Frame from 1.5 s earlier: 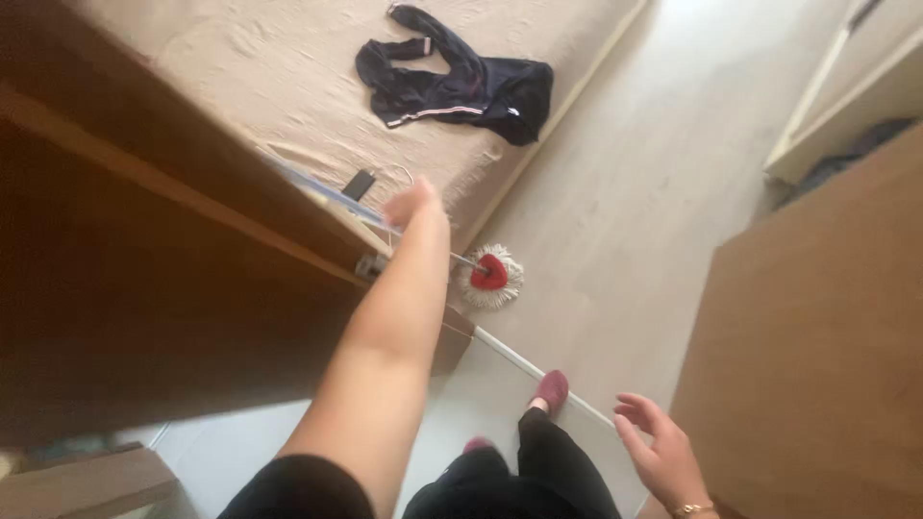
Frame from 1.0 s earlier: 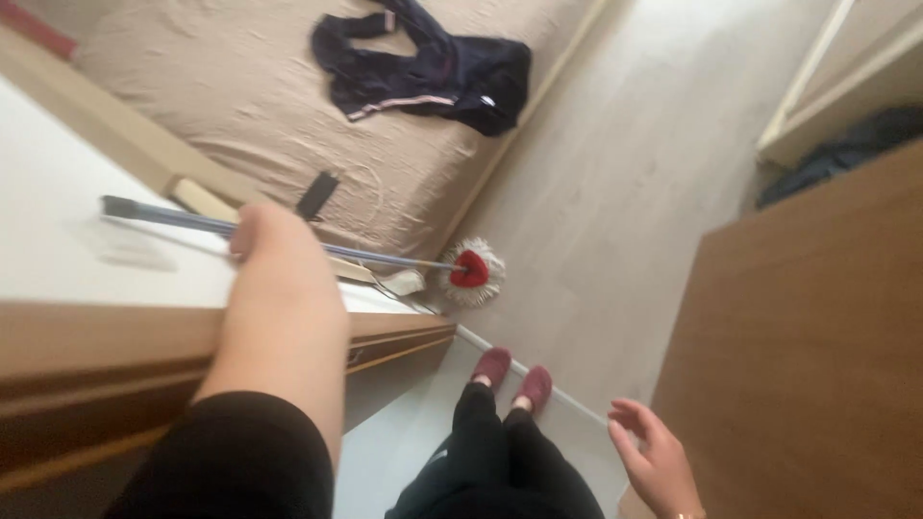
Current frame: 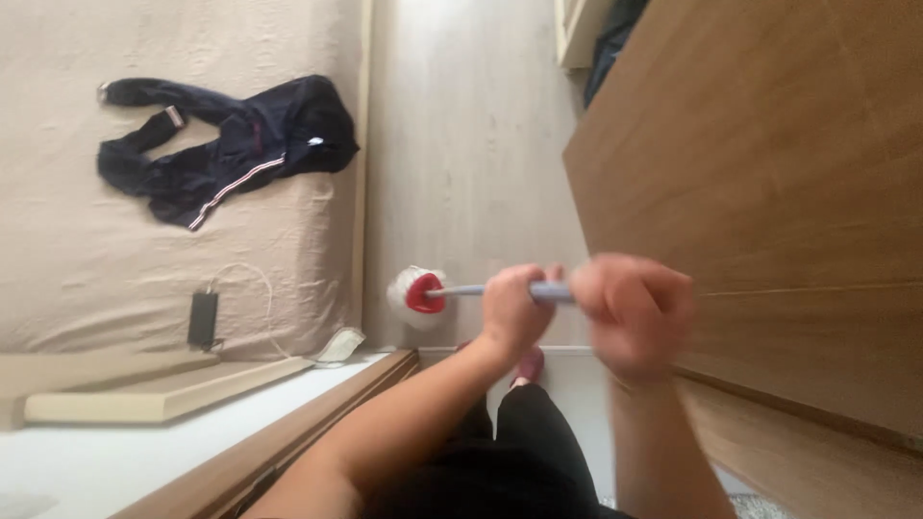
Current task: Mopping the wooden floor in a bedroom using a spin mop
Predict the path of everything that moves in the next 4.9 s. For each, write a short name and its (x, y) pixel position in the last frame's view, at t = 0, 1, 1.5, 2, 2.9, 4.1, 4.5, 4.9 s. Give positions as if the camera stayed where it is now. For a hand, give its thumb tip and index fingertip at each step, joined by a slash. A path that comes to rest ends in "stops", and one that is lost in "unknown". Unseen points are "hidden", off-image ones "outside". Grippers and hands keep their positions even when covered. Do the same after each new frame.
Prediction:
spin mop with red and white head and blue handle: (427, 293) (569, 206) (579, 161) (645, 308) (445, 150) (393, 161) (412, 256) (543, 298)
left hand: (558, 270)/(543, 292) (620, 296)/(615, 297) (599, 267)/(591, 259) (727, 380)/(711, 382) (510, 250)/(511, 236) (469, 237)/(462, 243) (501, 316)/(491, 325) (643, 333)/(624, 347)
right hand: (602, 270)/(604, 331) (735, 335)/(730, 355) (676, 300)/(676, 323) (860, 400)/(857, 426) (553, 257)/(546, 274) (485, 253)/(489, 270) (557, 320)/(576, 344) (764, 370)/(754, 363)

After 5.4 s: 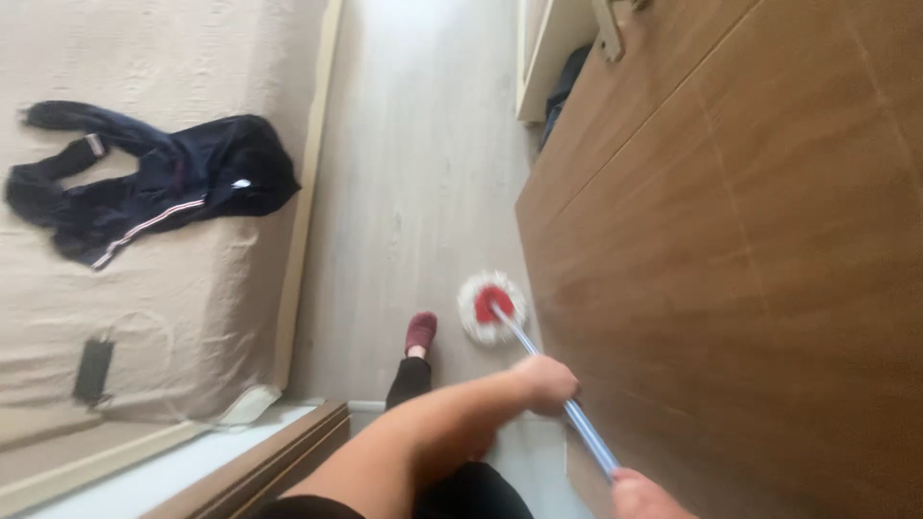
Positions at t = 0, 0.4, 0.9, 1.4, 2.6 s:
spin mop with red and white head and blue handle: (493, 306) (480, 98) outside (469, 181) outside
left hand: (572, 409)/(559, 407) (509, 233)/(505, 225) (508, 112)/(525, 91) (525, 250)/(525, 247) (437, 81)/(434, 84)
right hand: (631, 499)/(615, 492) (492, 234)/(491, 254) (508, 61)/(504, 85) unknown

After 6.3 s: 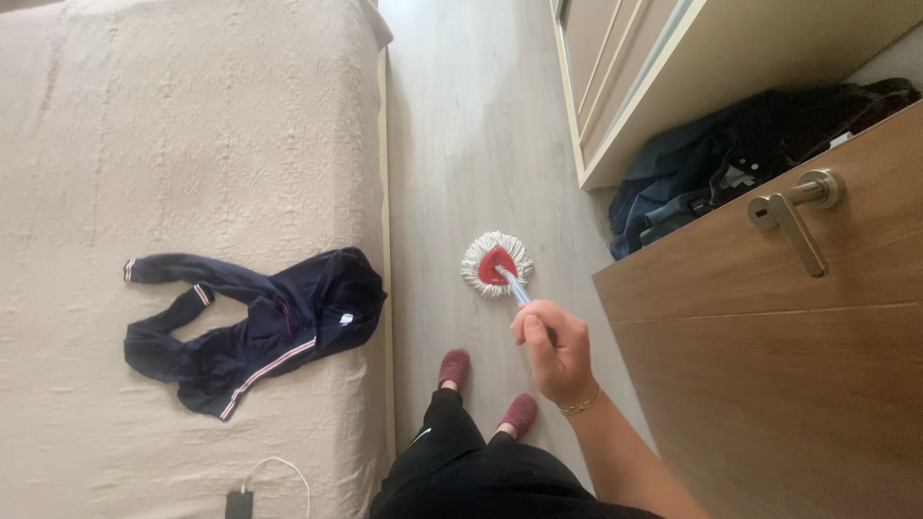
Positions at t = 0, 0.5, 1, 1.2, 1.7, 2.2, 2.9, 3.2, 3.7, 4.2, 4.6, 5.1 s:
spin mop with red and white head and blue handle: (498, 267) (500, 287) (510, 308) (508, 313) (507, 310) (510, 283) (448, 196) (414, 122) (400, 132) (406, 279) (539, 332) (555, 142)
right hand: (533, 316)/(521, 345) (541, 328)/(529, 359) (547, 334)/(536, 365) (565, 345)/(555, 372) (571, 406)/(568, 434) (606, 436)/(617, 463) (458, 238)/(475, 275) (432, 183)/(434, 208) (418, 264)/(410, 276) (434, 365)/(437, 393) (509, 408)/(540, 443) (586, 188)/(581, 212)

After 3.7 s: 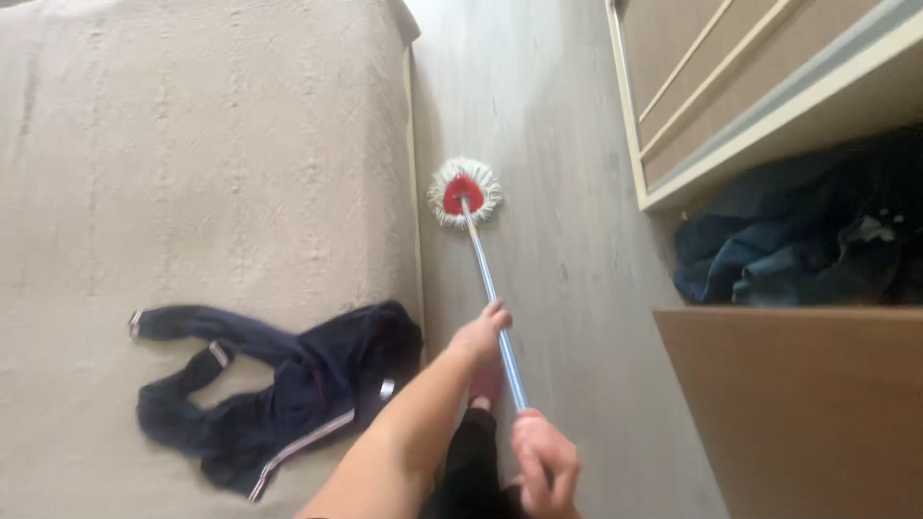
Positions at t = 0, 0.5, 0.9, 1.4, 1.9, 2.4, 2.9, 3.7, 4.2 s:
spin mop with red and white head and blue handle: (464, 198) (499, 436) outside (698, 230) outside outside (695, 222) outside outside
left hand: (502, 356)/(505, 318) (569, 475)/(548, 470) outside (696, 333)/(687, 330) (682, 111)/(693, 95) (675, 137)/(688, 129) (718, 323)/(693, 322) (555, 56)/(546, 58) (533, 45)/(552, 22)
right hand: (525, 436)/(511, 445) outside outside (862, 410)/(844, 442) (748, 63)/(730, 95) (769, 89)/(746, 106) (859, 272)/(877, 316) outside outside

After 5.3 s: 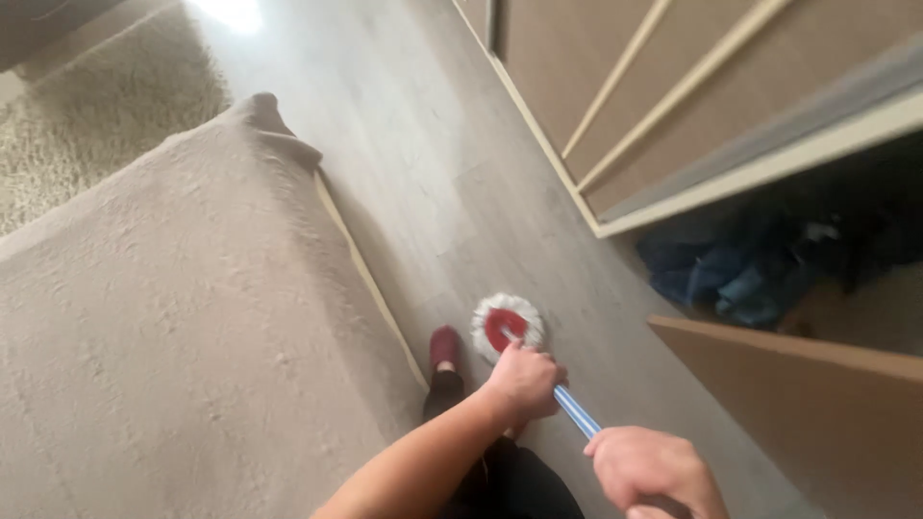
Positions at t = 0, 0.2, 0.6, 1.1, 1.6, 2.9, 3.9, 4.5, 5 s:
spin mop with red and white head and blue handle: (506, 330) (417, 260) (314, 156) (307, 163) (426, 389) (519, 102) outside outside outside
left hand: (551, 397)/(550, 396) (494, 341)/(493, 340) (393, 252)/(395, 254) (378, 293)/(378, 269) (521, 407)/(511, 409) (591, 192)/(590, 201) (496, 9)/(501, 18) outside outside
right hand: (628, 509)/(635, 514) (531, 416)/(546, 444) (347, 297)/(357, 306) (341, 347)/(354, 359) outside (713, 199)/(698, 229) outside outside outside

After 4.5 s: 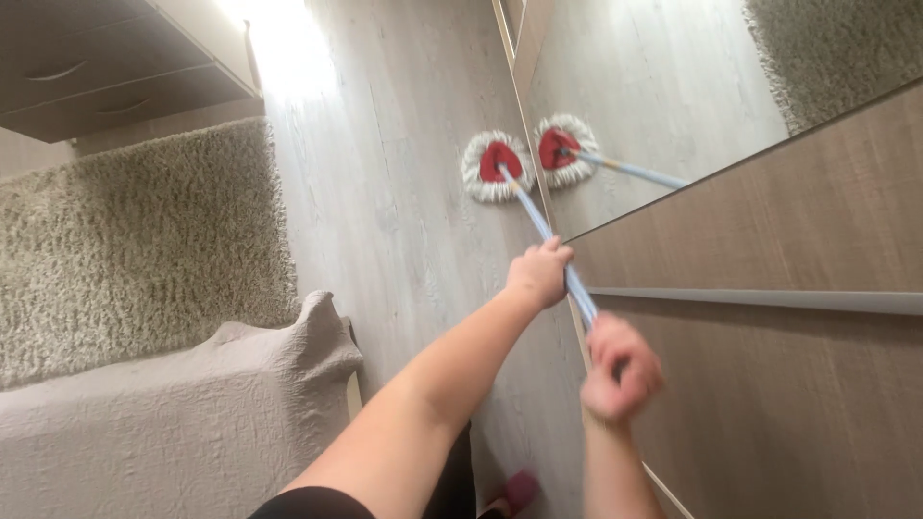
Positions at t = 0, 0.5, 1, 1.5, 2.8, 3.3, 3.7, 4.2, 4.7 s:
spin mop with red and white head and blue handle: (500, 166) (505, 229) outside (475, 427) (379, 400) outside (323, 337) (160, 152) (163, 228)
left hand: (566, 276)/(569, 262) (567, 354)/(576, 323) outside outside outside/(466, 504) outside (378, 475)/(384, 473) (294, 268)/(293, 229) (304, 343)/(308, 315)
right hand: (637, 366)/(605, 373) (635, 444)/(607, 461) unknown

